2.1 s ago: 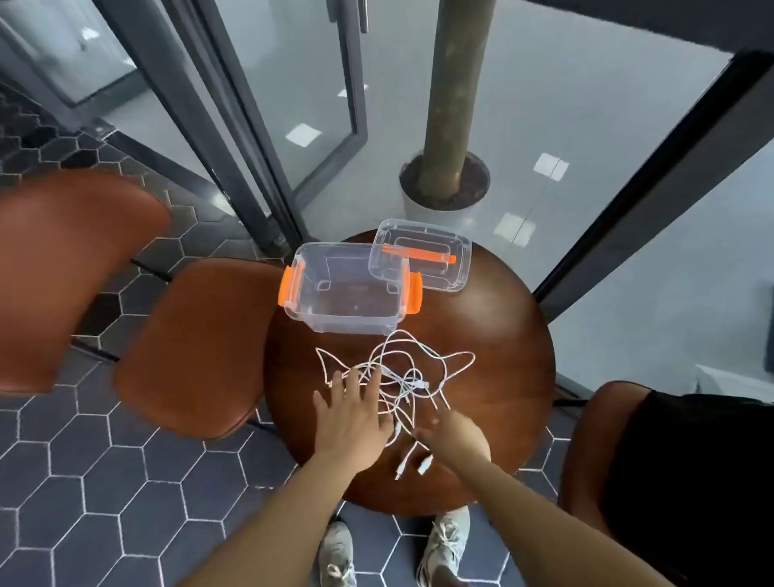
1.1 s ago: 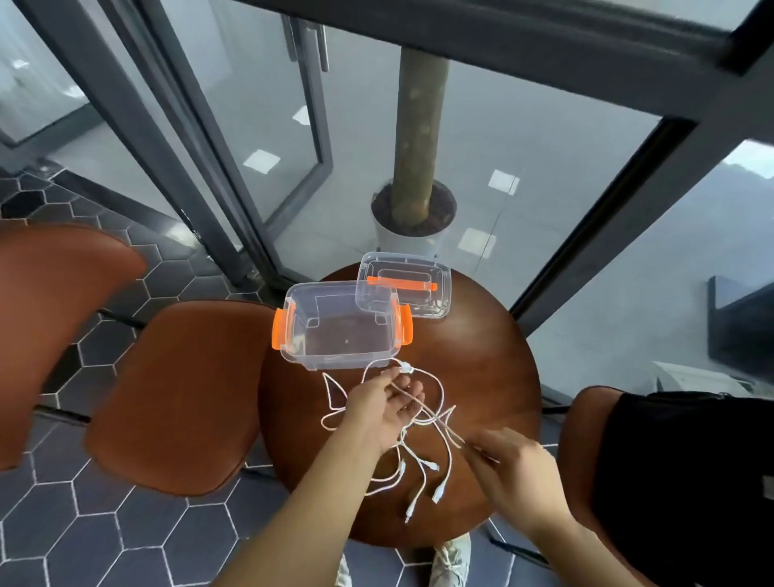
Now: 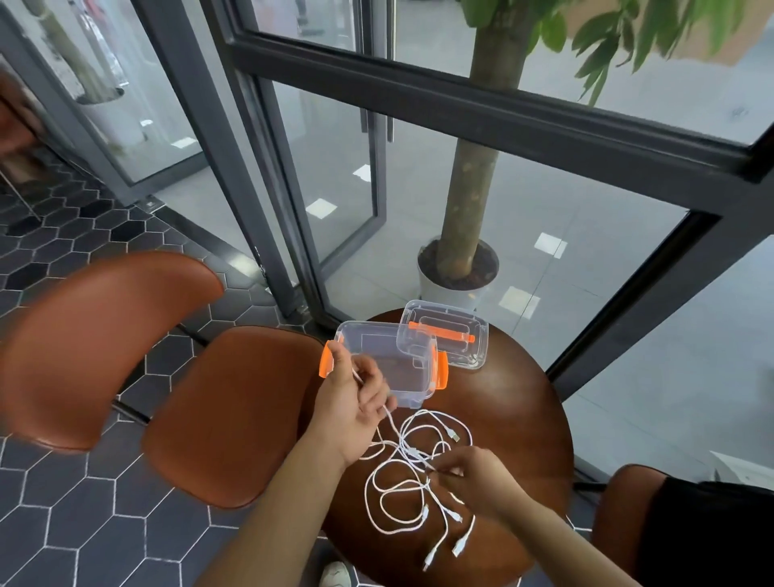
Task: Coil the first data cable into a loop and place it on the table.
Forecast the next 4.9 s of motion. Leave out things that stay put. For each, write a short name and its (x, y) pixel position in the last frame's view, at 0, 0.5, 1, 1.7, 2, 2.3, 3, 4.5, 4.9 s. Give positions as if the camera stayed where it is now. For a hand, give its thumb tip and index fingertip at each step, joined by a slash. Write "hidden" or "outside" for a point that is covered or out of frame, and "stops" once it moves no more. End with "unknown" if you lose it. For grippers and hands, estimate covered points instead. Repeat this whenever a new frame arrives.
white data cable: (394, 430) (395, 410) (392, 421) (397, 449) (400, 477) (401, 461) (395, 449) (392, 440) (403, 440)
left hand: (341, 339)/(381, 368) (395, 372)/(423, 398) (387, 389)/(414, 393) (392, 400)/(423, 405) (419, 444)/(442, 473) (403, 428)/(434, 442) (382, 407)/(408, 413) (372, 401)/(408, 399) (397, 397)/(442, 405)
right hand: (430, 473)/(426, 471) (436, 375)/(448, 392) (398, 436)/(400, 437) (431, 483)/(441, 496) (428, 426)/(441, 441) (435, 421)/(422, 432) (418, 492)/(426, 515) (413, 485)/(415, 487) (434, 475)/(432, 479)

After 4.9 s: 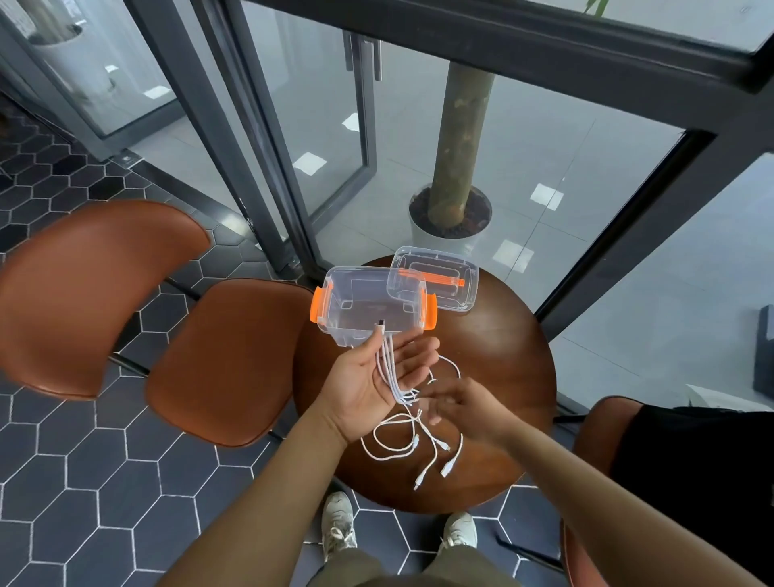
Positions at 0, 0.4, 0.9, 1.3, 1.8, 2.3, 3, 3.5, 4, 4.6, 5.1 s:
white data cable: (389, 369) (396, 396) (397, 369) (400, 356) (402, 356) (421, 349) (421, 341) (430, 360) (424, 365) (422, 372) (429, 372)
left hand: (382, 328)/(426, 334) (415, 361)/(438, 396) (391, 340)/(425, 349) (387, 332)/(427, 331) (397, 330)/(432, 335) (414, 344)/(423, 366) (401, 344)/(418, 357) (410, 354)/(424, 372) (408, 357)/(421, 368) (409, 361)/(422, 373) (415, 361)/(430, 364)
right hand: (420, 401)/(418, 405) (424, 361)/(429, 365) (410, 370)/(409, 371) (408, 376)/(412, 364) (410, 372)/(426, 393) (429, 381)/(416, 364) (454, 378)/(449, 369) (451, 370)/(438, 367) (441, 384)/(441, 346) (427, 374)/(438, 368) (439, 373)/(437, 336)

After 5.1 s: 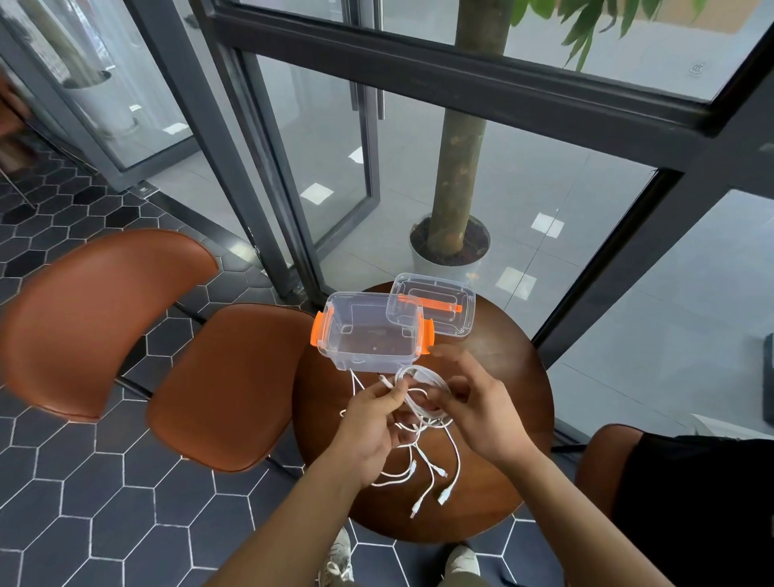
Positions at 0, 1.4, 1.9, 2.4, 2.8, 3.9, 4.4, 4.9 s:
white data cable: (421, 393) (418, 387) (428, 385) (424, 398) (422, 399) (414, 404) stops
left hand: (408, 382)/(422, 386) (398, 376)/(409, 391) (409, 376)/(419, 388) (408, 383)/(414, 401) (406, 384)/(407, 376) (404, 388)/(414, 387) (404, 387)/(407, 380) (394, 396)/(407, 389)
right hand: (430, 394)/(429, 358) (444, 368)/(447, 361) (454, 367)/(451, 370) (431, 398)/(424, 379) (425, 396)/(433, 386) (417, 401)/(420, 390) (413, 394)/(419, 388) (416, 401)/(410, 393)

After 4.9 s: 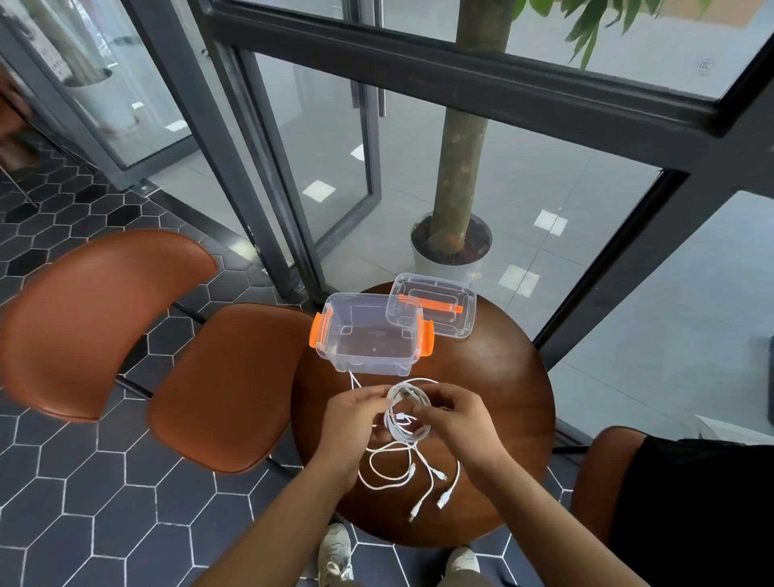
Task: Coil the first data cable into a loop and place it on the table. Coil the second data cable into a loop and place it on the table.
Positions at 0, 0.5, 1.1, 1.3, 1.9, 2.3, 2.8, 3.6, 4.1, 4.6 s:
white data cable: (408, 413) (377, 418) (317, 410) (303, 398) (324, 394) (316, 388) stops
white data cable: (428, 429) (428, 429) (428, 429) (428, 429) (428, 429) (428, 429) (428, 429) (380, 398) (404, 397) (413, 386)
left hand: (392, 401)/(404, 394) (363, 420)/(368, 404) (313, 422)/(316, 402) (299, 409)/(304, 392) (318, 402)/(323, 392) (309, 400)/(313, 387) (348, 409)/(354, 399) (368, 409)/(371, 416) (377, 408)/(379, 413) (363, 391)/(374, 396)
right hand: (413, 407)/(407, 399) (391, 415)/(389, 411) (341, 409)/(336, 407) (325, 394)/(322, 394) (349, 392)/(344, 394) (347, 391)/(337, 392) (408, 408)/(403, 406) (379, 390)/(366, 414) (426, 361)/(417, 371) (463, 351)/(465, 359)

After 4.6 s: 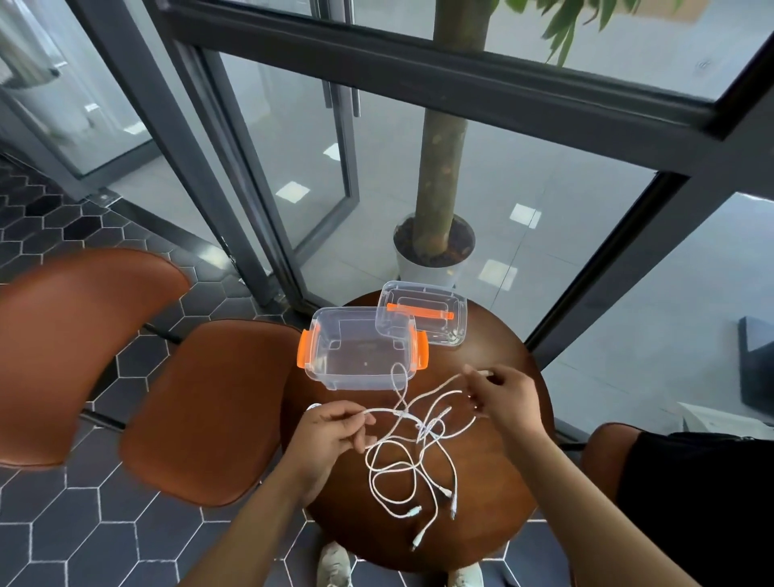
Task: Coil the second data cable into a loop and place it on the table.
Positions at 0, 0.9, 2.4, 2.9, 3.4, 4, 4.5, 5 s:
white data cable: (411, 405) (426, 365) (388, 398) (384, 428) (400, 400) (384, 398) (386, 452) (405, 404)
left hand: (361, 421)/(375, 426) (384, 375)/(386, 378) (358, 357)/(378, 359) (361, 341)/(398, 349) (393, 366)/(416, 372) (364, 347)/(390, 329) (407, 409)/(431, 434) (380, 396)/(397, 412)
right hand: (465, 370)/(467, 377) (461, 353)/(456, 356) (422, 402)/(405, 406) (426, 436)/(434, 457) (410, 370)/(411, 387) (393, 431)/(404, 447) (420, 398)/(438, 402) (417, 387)/(414, 392)

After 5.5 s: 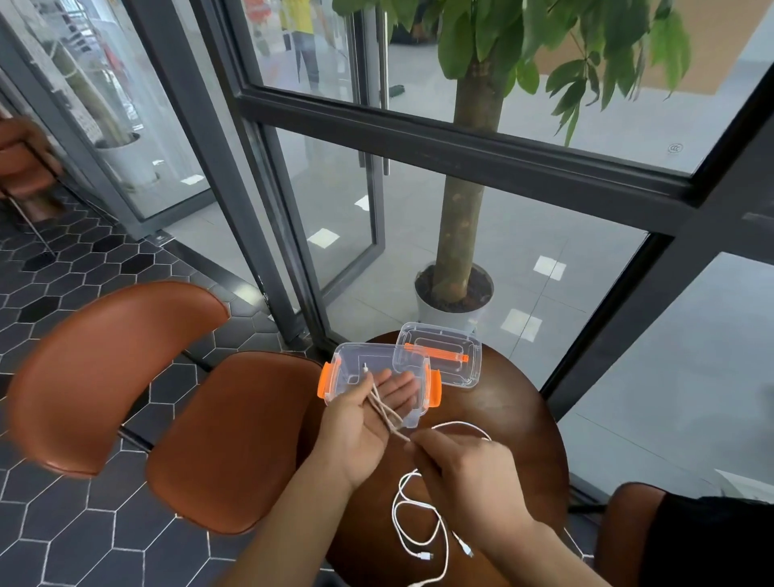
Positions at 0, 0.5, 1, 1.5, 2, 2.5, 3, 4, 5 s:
white data cable: (385, 411) (371, 396) (394, 439) (405, 427) (397, 409) (397, 407) (407, 441) (413, 392) (412, 397)
left hand: (374, 376)/(397, 372) (346, 348)/(365, 347) (414, 415)/(429, 440) (413, 407)/(431, 419) (392, 375)/(420, 373) (375, 365)/(392, 368) (424, 416)/(447, 432) (412, 374)/(423, 380) (381, 357)/(394, 384)
right hand: (414, 448)/(426, 461) (425, 466)/(436, 480) (418, 386)/(433, 396) (432, 369)/(433, 391) (421, 436)/(397, 388) (423, 457)/(422, 474) (443, 397)/(455, 413) (411, 441)/(406, 428) (427, 444)/(430, 457)

